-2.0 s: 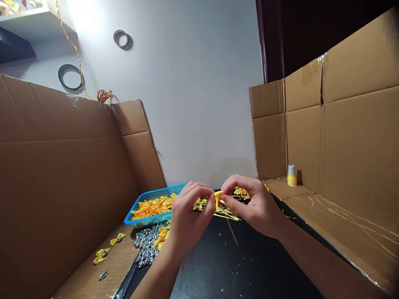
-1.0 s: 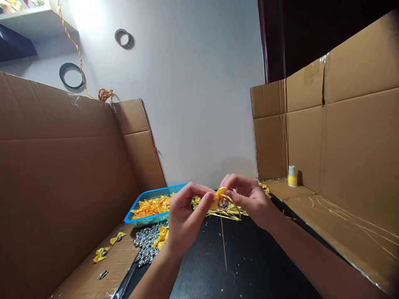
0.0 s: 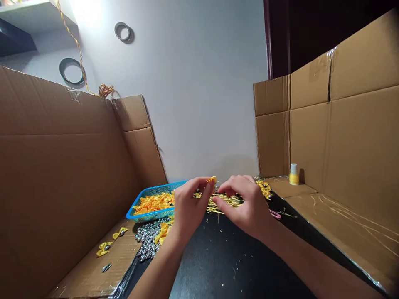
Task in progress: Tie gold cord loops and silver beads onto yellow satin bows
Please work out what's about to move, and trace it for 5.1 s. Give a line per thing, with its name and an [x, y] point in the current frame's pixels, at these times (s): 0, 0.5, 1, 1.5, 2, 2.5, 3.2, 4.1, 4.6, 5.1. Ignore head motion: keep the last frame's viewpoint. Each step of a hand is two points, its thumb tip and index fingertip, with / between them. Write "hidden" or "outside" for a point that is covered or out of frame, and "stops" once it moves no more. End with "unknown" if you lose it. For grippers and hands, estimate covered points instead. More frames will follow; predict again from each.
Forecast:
gold cord: [216, 195] [220, 201] [221, 185] [222, 187] [223, 188] [226, 183] stops
left hand: [213, 183]/[214, 184] [215, 182]/[216, 184] [219, 185]/[220, 188] [223, 190]/[221, 190] [218, 184]/[221, 189] [217, 183]/[217, 187] [216, 184]/[218, 188] [215, 183]/[217, 187] [215, 184]/[218, 186] [216, 181]/[220, 184]
right hand: [215, 197]/[221, 196] [217, 188]/[217, 191] [220, 187]/[220, 192] [221, 187]/[221, 193] [222, 185]/[229, 197] [229, 179]/[233, 191] [229, 178]/[235, 189] stops

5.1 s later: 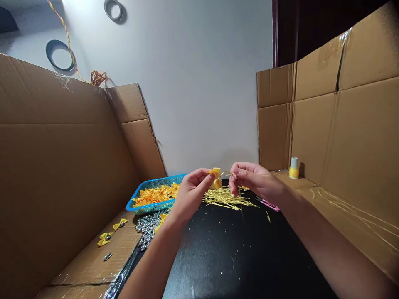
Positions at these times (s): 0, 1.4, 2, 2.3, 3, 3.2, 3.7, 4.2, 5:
yellow satin bow with silver bead: [216, 178] [226, 183] [225, 187] [223, 190] [224, 195] [221, 188] [217, 178] [207, 169] [228, 179]
gold cord: [228, 174] [229, 181] [233, 183] [235, 184] [236, 187] [234, 185] [228, 186] [218, 171] [228, 191]
left hand: [217, 173]/[221, 176] [229, 186]/[229, 180] [227, 187]/[230, 182] [225, 185]/[231, 182] [226, 193]/[231, 190] [222, 188]/[226, 185] [219, 182]/[222, 175] [209, 170]/[203, 159] [226, 179]/[223, 171]
right hand: [233, 169]/[235, 181] [230, 178]/[235, 188] [234, 178]/[242, 190] [236, 177]/[245, 187] [235, 176]/[245, 189] [238, 177]/[247, 190] [232, 182]/[245, 196] [238, 222]/[225, 217] [230, 164]/[231, 169]

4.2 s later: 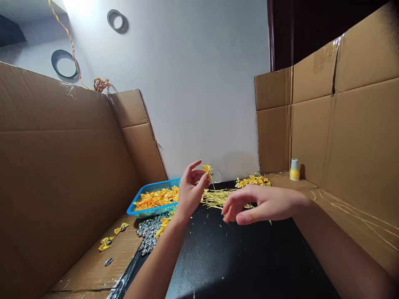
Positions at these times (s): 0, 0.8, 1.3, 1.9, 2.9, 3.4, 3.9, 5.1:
yellow satin bow with silver bead: [207, 172] [228, 182] [241, 190] [239, 197] [234, 189] [235, 192] [237, 198] [236, 200]
gold cord: [218, 174] [228, 194] [250, 202] [251, 210] [240, 188] [239, 203] [248, 210] [246, 214]
left hand: [209, 173]/[203, 162] [226, 181]/[222, 174] [230, 187]/[230, 188] [236, 190]/[234, 202] [224, 183]/[219, 195] [233, 190]/[227, 203] [237, 195]/[234, 207] [238, 194]/[233, 207]
right hand: [237, 225]/[225, 220] [229, 167]/[231, 172] [237, 171]/[239, 176] [230, 178]/[230, 185] [237, 172]/[238, 176] [237, 174]/[238, 178] [230, 181]/[231, 186] [228, 183]/[228, 187]

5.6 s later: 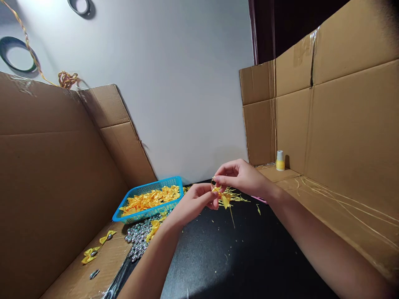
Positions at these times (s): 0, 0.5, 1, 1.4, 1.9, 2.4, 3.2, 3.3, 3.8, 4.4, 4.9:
yellow satin bow with silver bead: [222, 197] [222, 197] [216, 187] [210, 180] [207, 181] [207, 181] [201, 175] [202, 174] [193, 170] [200, 177] [196, 171]
gold cord: [230, 208] [229, 207] [222, 203] [218, 197] [210, 174] [219, 192] [204, 187] [204, 186] [212, 176] [211, 201] [215, 171]
left hand: [222, 191]/[221, 203] [222, 190]/[220, 204] [215, 184]/[209, 198] [208, 182]/[204, 197] [204, 182]/[202, 196] [205, 181]/[201, 198] [200, 174]/[201, 188] [200, 174]/[203, 186] [190, 171]/[197, 177] [197, 178]/[202, 189] [194, 171]/[200, 176]
right hand: [213, 181]/[214, 185] [212, 181]/[214, 186] [221, 175]/[219, 180] [212, 180]/[212, 179] [216, 178]/[214, 182] [232, 195]/[234, 204] [227, 208]/[226, 212] [224, 201]/[222, 206] [236, 186]/[236, 196] [236, 222]/[242, 216] [239, 160]/[233, 153]

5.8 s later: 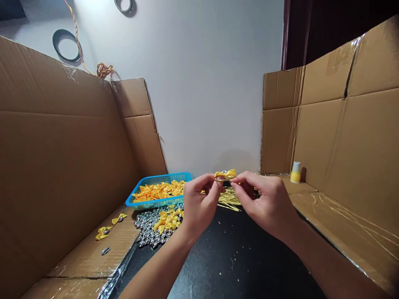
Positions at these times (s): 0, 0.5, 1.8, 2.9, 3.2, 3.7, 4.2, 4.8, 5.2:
yellow satin bow with silver bead: [226, 174] [225, 175] [228, 178] [229, 177] [229, 176] [226, 175] [227, 173] [233, 183] [234, 184]
gold cord: [224, 180] [225, 180] [226, 172] [231, 181] [231, 181] [227, 160] [224, 160] [238, 162] [239, 161]
left hand: [225, 177]/[229, 180] [224, 177]/[230, 181] [222, 176]/[229, 194] [226, 182]/[234, 184] [228, 184]/[235, 184] [227, 184]/[231, 174] [225, 181]/[228, 175] [226, 183]/[230, 177] [228, 184]/[232, 177]
right hand: [235, 184]/[233, 190] [237, 183]/[235, 190] [239, 183]/[236, 190] [238, 183]/[236, 189] [238, 183]/[235, 188] [238, 179]/[234, 184] [244, 178]/[245, 185] [246, 167]/[246, 171] [247, 164]/[247, 169]

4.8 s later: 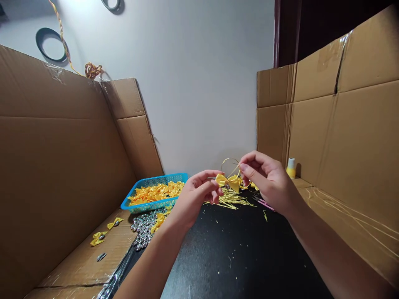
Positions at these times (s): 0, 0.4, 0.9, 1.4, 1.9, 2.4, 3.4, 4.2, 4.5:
yellow satin bow with silver bead: [228, 182] [229, 184] [231, 186] [233, 188] [218, 178] [212, 177] [221, 185] [223, 189] [224, 189]
gold cord: [231, 161] [233, 160] [233, 161] [232, 165] [219, 158] [221, 172] [227, 180] [227, 193] [228, 189]
left hand: [221, 183]/[224, 176] [222, 184]/[226, 176] [223, 187]/[228, 179] [230, 189]/[231, 184] [215, 178]/[215, 174] [207, 174]/[209, 171] [218, 183]/[222, 180] [225, 185]/[223, 183] [224, 184]/[222, 183]
right hand: [239, 166]/[240, 170] [240, 162]/[241, 167] [240, 162]/[241, 167] [240, 166]/[240, 168] [263, 162]/[259, 161] [253, 188]/[242, 188] [228, 185]/[226, 190] [228, 185]/[227, 189] [232, 184]/[229, 187]

